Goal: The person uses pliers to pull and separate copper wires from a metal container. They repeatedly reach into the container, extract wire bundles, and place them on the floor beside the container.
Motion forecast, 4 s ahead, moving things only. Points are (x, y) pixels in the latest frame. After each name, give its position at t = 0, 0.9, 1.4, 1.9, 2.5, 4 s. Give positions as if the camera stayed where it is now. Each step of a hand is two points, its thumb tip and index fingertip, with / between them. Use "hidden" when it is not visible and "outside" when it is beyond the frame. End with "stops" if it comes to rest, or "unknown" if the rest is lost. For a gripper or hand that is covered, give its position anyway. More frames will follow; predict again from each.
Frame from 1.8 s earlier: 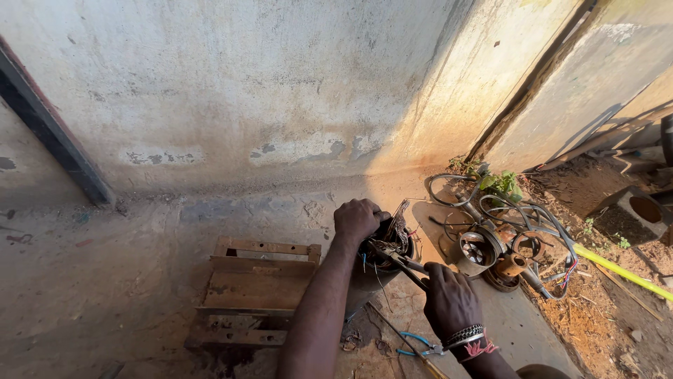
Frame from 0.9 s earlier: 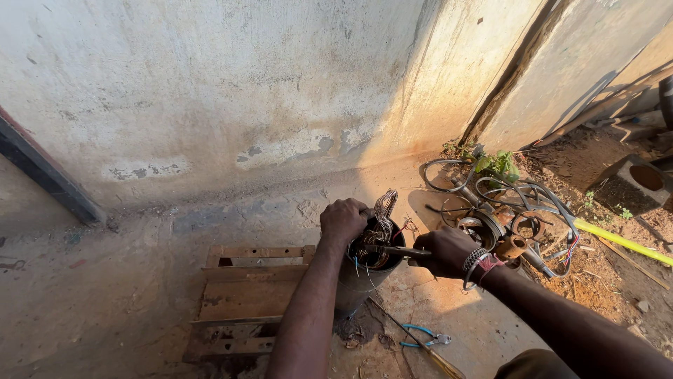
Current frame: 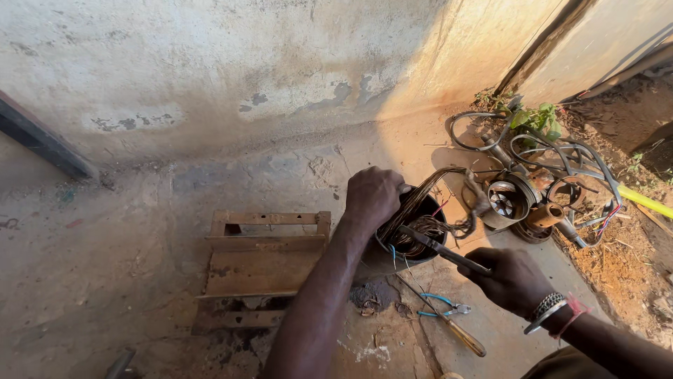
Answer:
large metal pliers: (442, 251) (450, 252) (457, 254) (449, 250) (436, 252) (516, 172)
cylindrical metal motor housing: (408, 234) (400, 244) (401, 241) (396, 244) (391, 243) (399, 238)
copper wire bundle: (426, 205) (477, 214) (466, 208) (462, 211) (433, 208) (513, 161)
right hand: (462, 272)/(469, 270) (471, 268)/(463, 235) (462, 264)/(476, 248) (473, 279)/(449, 253) (426, 261)/(419, 268) (500, 219)/(506, 215)

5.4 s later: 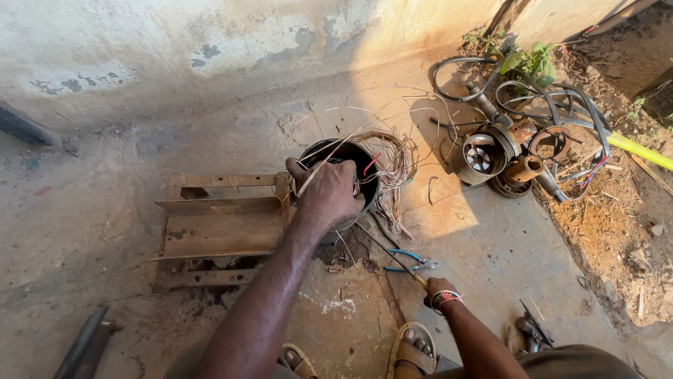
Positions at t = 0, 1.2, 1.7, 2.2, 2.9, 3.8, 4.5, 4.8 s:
large metal pliers: (381, 234) (381, 234) (381, 234) (381, 234) (381, 234) (387, 232) (395, 231) (448, 229)
cylindrical metal motor housing: (342, 189) (335, 200) (346, 194) (332, 208) (342, 203) (346, 188) (333, 207) (331, 198)
long yellow-handled screwdriver: (405, 267) outside (432, 251) (388, 256) (414, 250) hidden (415, 299) (415, 299)
left hand: (357, 201)/(342, 180) (337, 165)/(313, 146) (316, 143)/(314, 150) (311, 148)/(308, 149) (353, 163)/(334, 165) (366, 187)/(338, 177) (349, 198)/(335, 153) (336, 220)/(308, 186)
right hand: (427, 295)/(428, 286) (530, 280)/(476, 230) (478, 304)/(485, 278) (396, 299)/(401, 295) (433, 277)/(436, 275) (377, 229)/(384, 211) (418, 238)/(406, 231) (468, 241)/(448, 217)

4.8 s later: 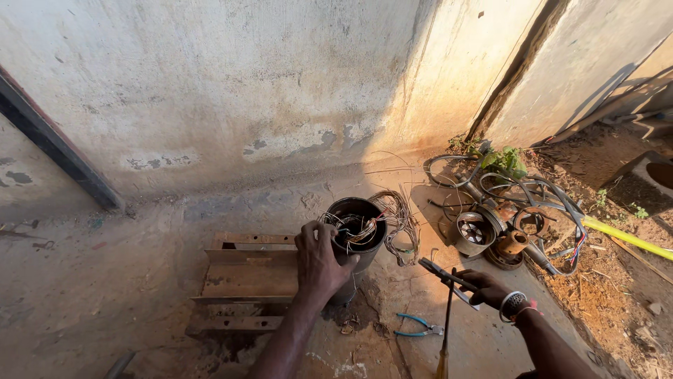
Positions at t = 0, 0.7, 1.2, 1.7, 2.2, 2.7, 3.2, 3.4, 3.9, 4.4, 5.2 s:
large metal pliers: (448, 279) (410, 267) (392, 251) (376, 243) (379, 247) (372, 272) (389, 249) (387, 246) (378, 245) (380, 245) (380, 263)
copper wire bundle: (396, 221) (396, 221) (396, 221) (396, 221) (390, 224) (393, 232) (386, 225) (379, 228) (379, 226) (380, 224) (393, 231)
left hand: (355, 261)/(334, 231) (355, 269)/(341, 263) (364, 211)/(358, 206) (361, 210)/(358, 199) (352, 210)/(352, 203) (347, 205)/(345, 205) stops
right hand: (469, 298)/(450, 276) (446, 296)/(419, 279) (435, 284)/(413, 247) (399, 256)/(377, 239) (409, 261)/(407, 260) (366, 287)/(364, 292) (402, 261)/(410, 253) (399, 254)/(395, 241) (418, 262)/(388, 245) (419, 259)/(384, 245) (380, 294)/(379, 287)

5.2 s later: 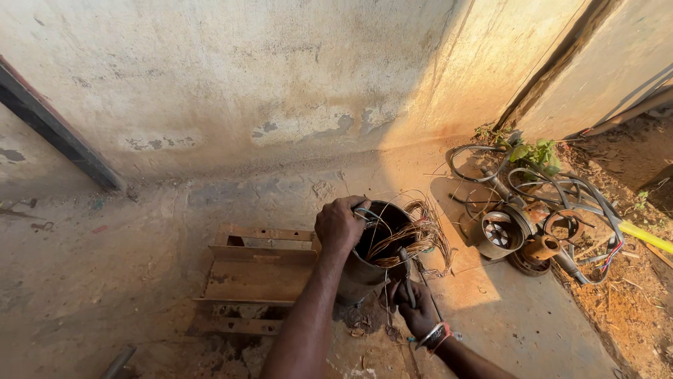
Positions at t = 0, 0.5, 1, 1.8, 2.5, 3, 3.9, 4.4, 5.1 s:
large metal pliers: (405, 279) (415, 258) (405, 257) (404, 272) (411, 254) (399, 256) (442, 275) (455, 286) (424, 249)
cylindrical metal motor housing: (375, 251) (373, 260) (366, 262) (367, 252) (370, 269) (368, 266) (372, 264) (365, 262) (373, 255)
copper wire bundle: (419, 237) (409, 231) (398, 231) (407, 226) (411, 216) (416, 221) (410, 221) (398, 211) (383, 187)
left hand: (370, 205)/(365, 204) (368, 205)/(362, 201) (366, 205)/(361, 203) (363, 205)/(352, 204) (387, 226)/(379, 207) (391, 222)/(383, 212) (370, 209)/(364, 190) (437, 250)/(404, 216) (417, 210)/(385, 209)
right hand: (401, 305)/(400, 297) (451, 297)/(423, 257) (421, 268)/(424, 250) (431, 311)/(403, 293) (450, 283)/(415, 250) (428, 275)/(424, 257) (495, 326)/(461, 282) (490, 341)/(461, 293) (438, 268)/(451, 262)

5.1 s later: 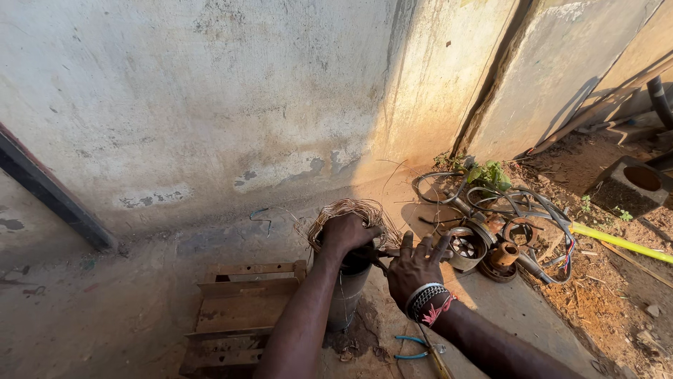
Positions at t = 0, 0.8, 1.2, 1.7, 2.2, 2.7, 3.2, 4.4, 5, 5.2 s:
large metal pliers: (383, 258) (380, 260) (374, 256) (372, 251) (386, 255) (394, 259) (372, 255) (368, 261) (383, 252) (369, 250)
cylindrical metal motor housing: (348, 276) (353, 277) (350, 273) (348, 264) (357, 262) (354, 262) (355, 266) (357, 274) (350, 264) (354, 263)
copper wire bundle: (352, 216) (355, 217) (360, 221) (363, 221) (394, 230) (396, 246) (384, 231) (380, 239) (413, 220) (397, 218)
left hand: (380, 231)/(355, 235) (390, 230)/(358, 238) (380, 234)/(369, 230) (336, 255)/(311, 239) (331, 262)/(319, 231) (331, 262)/(326, 232) (332, 262)/(319, 236) (333, 262)/(325, 235) (329, 258)/(319, 228) (331, 256)/(318, 231)
right hand: (394, 271)/(407, 267) (380, 287)/(394, 285) (397, 274)/(395, 261) (398, 265)/(404, 255) (405, 302)/(395, 286) (419, 297)/(407, 282) (396, 274)/(402, 255) (404, 285)/(416, 282) (424, 282)/(410, 265) (398, 274)/(402, 267)

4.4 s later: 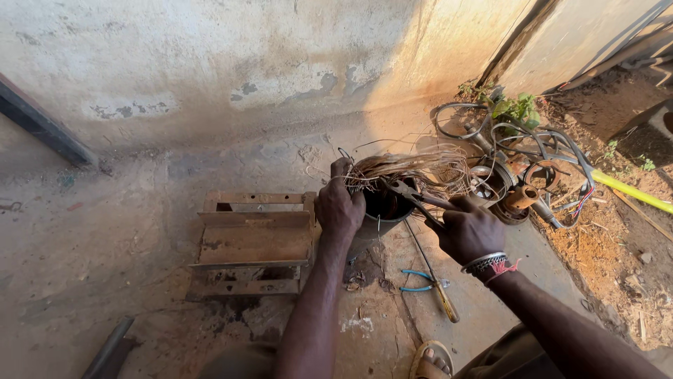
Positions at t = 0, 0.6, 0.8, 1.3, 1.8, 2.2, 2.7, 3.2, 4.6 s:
large metal pliers: (419, 200) (424, 193) (409, 188) (425, 194) (417, 200) (419, 192) (520, 111) (436, 58) (385, 239)
cylindrical metal motor housing: (381, 208) (374, 197) (378, 197) (376, 196) (373, 202) (372, 203) (370, 201) (380, 200) (362, 192)
copper wire bundle: (410, 171) (450, 150) (435, 148) (449, 148) (441, 168) (412, 188) (472, 124) (443, 92) (387, 142)
left hand: (353, 194)/(346, 163) (350, 189)/(341, 155) (351, 187)/(339, 158) (348, 192)/(330, 155) (347, 187)/(344, 153) (345, 188)/(341, 148) (340, 188)/(344, 155) (345, 190)/(345, 158) (339, 176)/(338, 156)
right hand: (433, 223)/(445, 219) (454, 220)/(438, 202) (430, 212)/(433, 203) (423, 215)/(419, 211) (441, 215)/(420, 195) (423, 208)/(415, 208) (519, 142)/(510, 139) (440, 95)/(437, 82) (436, 296)/(439, 277)

